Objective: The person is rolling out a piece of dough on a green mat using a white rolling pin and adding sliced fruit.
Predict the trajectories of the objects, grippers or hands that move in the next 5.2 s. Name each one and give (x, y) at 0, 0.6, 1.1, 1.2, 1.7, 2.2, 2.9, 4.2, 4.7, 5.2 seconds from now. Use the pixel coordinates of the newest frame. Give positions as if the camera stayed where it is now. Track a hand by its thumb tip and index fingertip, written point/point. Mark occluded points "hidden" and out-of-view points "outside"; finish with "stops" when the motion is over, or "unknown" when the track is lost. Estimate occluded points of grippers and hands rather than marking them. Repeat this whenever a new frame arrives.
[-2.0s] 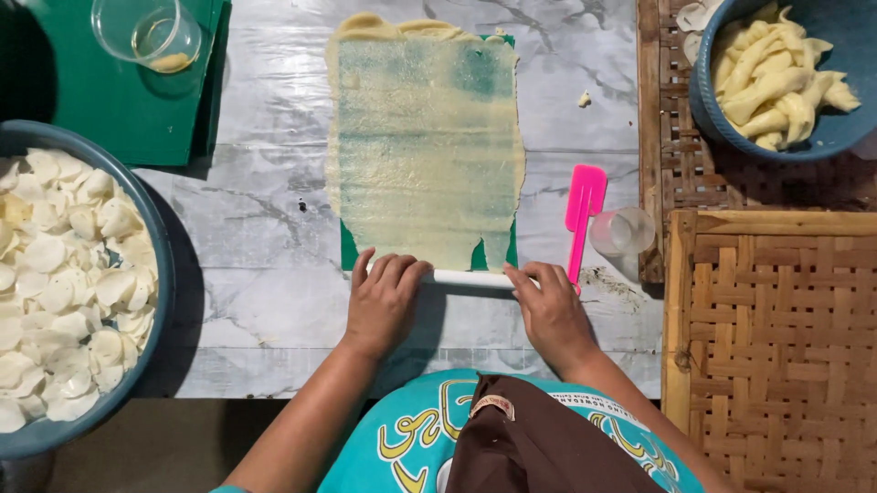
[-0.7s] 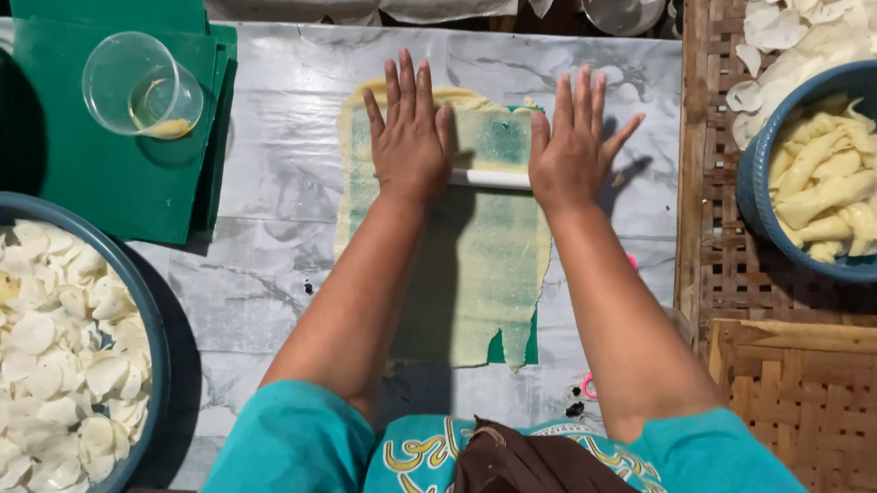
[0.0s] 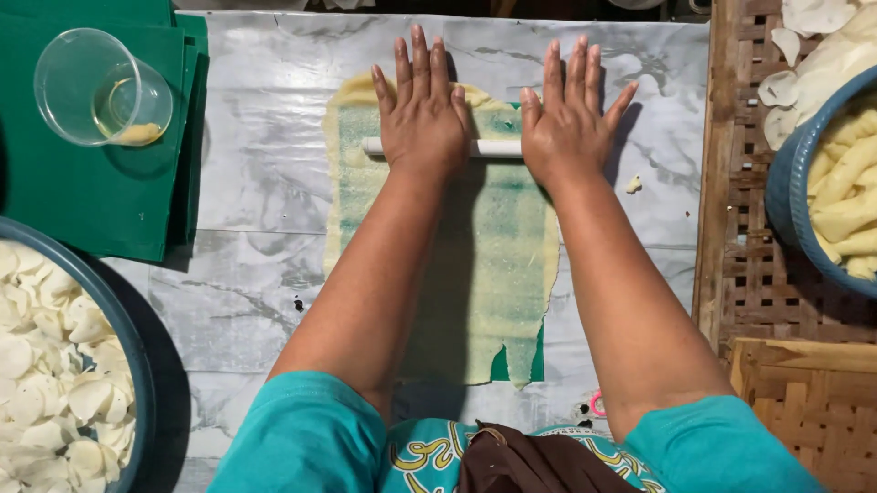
white rolling pin: (480, 148) (478, 120) (477, 142) (475, 138) (487, 103) (481, 229) (503, 331) (444, 290) (485, 328) (498, 311)
small dough piece: hidden hidden hidden hidden hidden hidden hidden (522, 382) (519, 398) (515, 415)
left hand: (459, 91)/(435, 39) (468, 14)/outside (449, 87)/(422, 36) (456, 99)/(428, 49) (461, 111)/(447, 83) (451, 237)/(450, 215) (458, 332)/(453, 287) (390, 327)/(380, 315) (443, 322)/(447, 304) (468, 299)/(456, 253)
right hand: (527, 89)/(557, 42) (519, 24)/outside (520, 108)/(556, 60) (507, 119)/(536, 70) (526, 52)/(546, 50) (555, 235)/(536, 210) (735, 273)/(736, 251) (517, 348)/(514, 328) (547, 350)/(531, 331) (523, 319)/(558, 272)

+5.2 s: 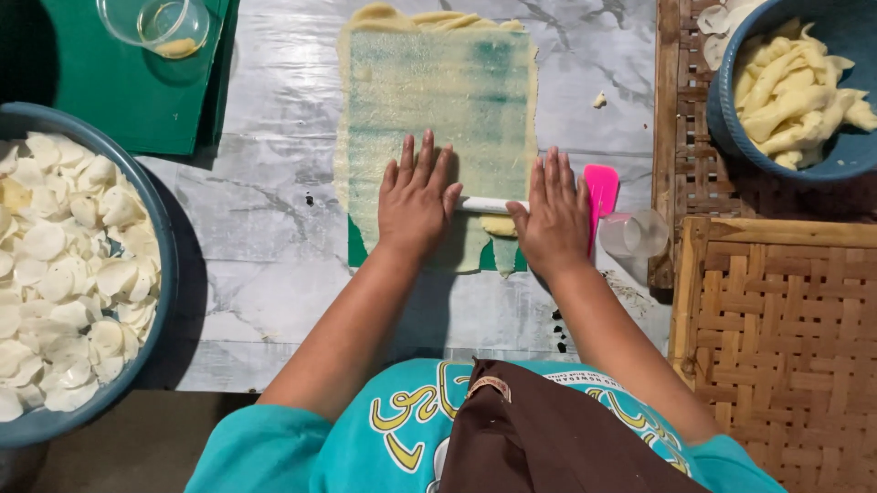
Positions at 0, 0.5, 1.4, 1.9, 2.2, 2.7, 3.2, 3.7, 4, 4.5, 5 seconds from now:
white rolling pin: (486, 205) (483, 229) (485, 234) (483, 234) (485, 213) (474, 271) (481, 199) (479, 224) (476, 243) (476, 269) (475, 300)
left hand: (460, 191)/(450, 157) (433, 222)/(450, 207) (452, 187)/(437, 148) (451, 194)/(434, 157) (446, 144)/(427, 100) (429, 268)/(434, 241) (437, 167)/(430, 141) (443, 193)/(432, 150) (438, 224)/(428, 180) (440, 241)/(430, 197) (422, 303)/(434, 285)
right hand: (508, 211)/(537, 168) (533, 241)/(533, 211) (518, 202)/(540, 171) (515, 205)/(531, 166) (518, 154)/(538, 115) (518, 287)/(513, 257) (539, 168)/(523, 137) (511, 196)/(524, 153) (512, 229)/(529, 191) (505, 253)/(516, 210) (532, 308)/(518, 290)

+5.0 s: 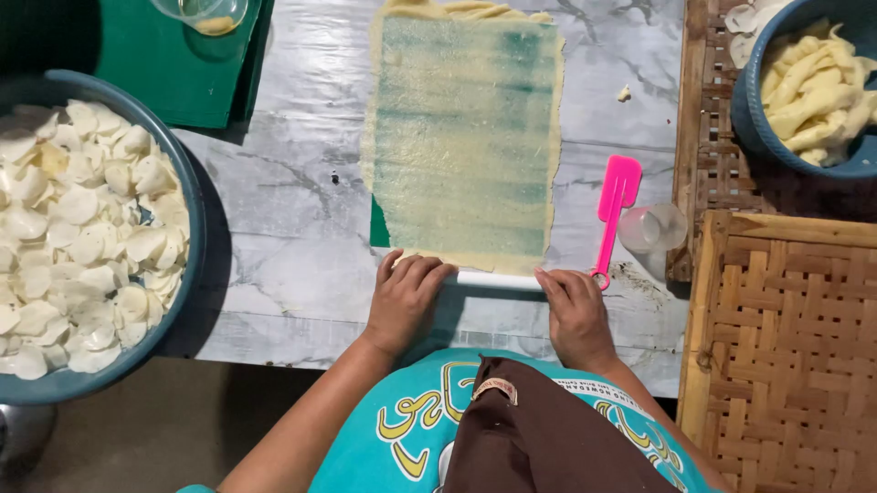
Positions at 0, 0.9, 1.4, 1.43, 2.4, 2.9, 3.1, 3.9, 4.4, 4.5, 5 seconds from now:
white rolling pin: (493, 281) (495, 229) (489, 224) (489, 225) (485, 225) (410, 213) (473, 223) (428, 175) (425, 174) (425, 173) (409, 203)
folded dough scrap: (408, 7) (408, 7) (406, 1) (404, 2) outside (361, 164) (354, 173) stops
left hand: (441, 281)/(453, 264) (488, 227)/(484, 185) (475, 227)/(478, 189) (474, 227)/(478, 188) (470, 223)/(470, 215) (459, 228)/(460, 230) (456, 211)/(456, 212) (365, 160)/(350, 127) (360, 150)/(342, 119) (356, 129)/(333, 92) (359, 164)/(346, 124)
right hand: (549, 291)/(537, 272) (496, 82)/(485, 72) (408, 13)/outside (410, 13)/outside outside (393, 176)/(384, 169) (444, 195)/(441, 169) (418, 188)/(420, 144) (429, 159)/(438, 130) (452, 126)/(466, 96) (442, 195)/(463, 156)

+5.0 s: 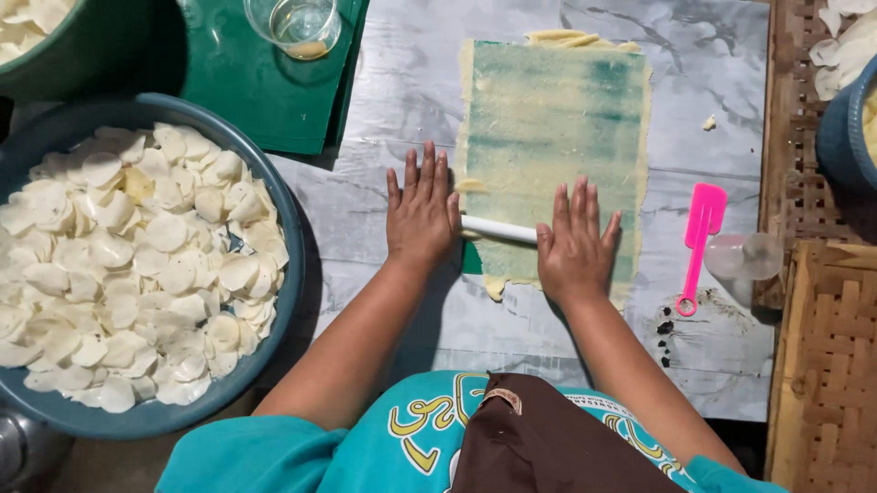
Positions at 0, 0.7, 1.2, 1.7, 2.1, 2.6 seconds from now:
white rolling pin: (507, 231) (518, 200) (513, 186) (513, 169) (515, 213) (503, 240)
left hand: (459, 192)/(444, 151) (457, 134)/(434, 99) (465, 123)/(445, 83) (464, 95)/(440, 51) (462, 184)/(439, 147) (442, 202)/(434, 159)
right hand: (541, 223)/(562, 184) (527, 215)/(544, 201) (515, 173)/(545, 134) (519, 134)/(547, 91) (529, 226)/(528, 195) (516, 252)/(523, 214)

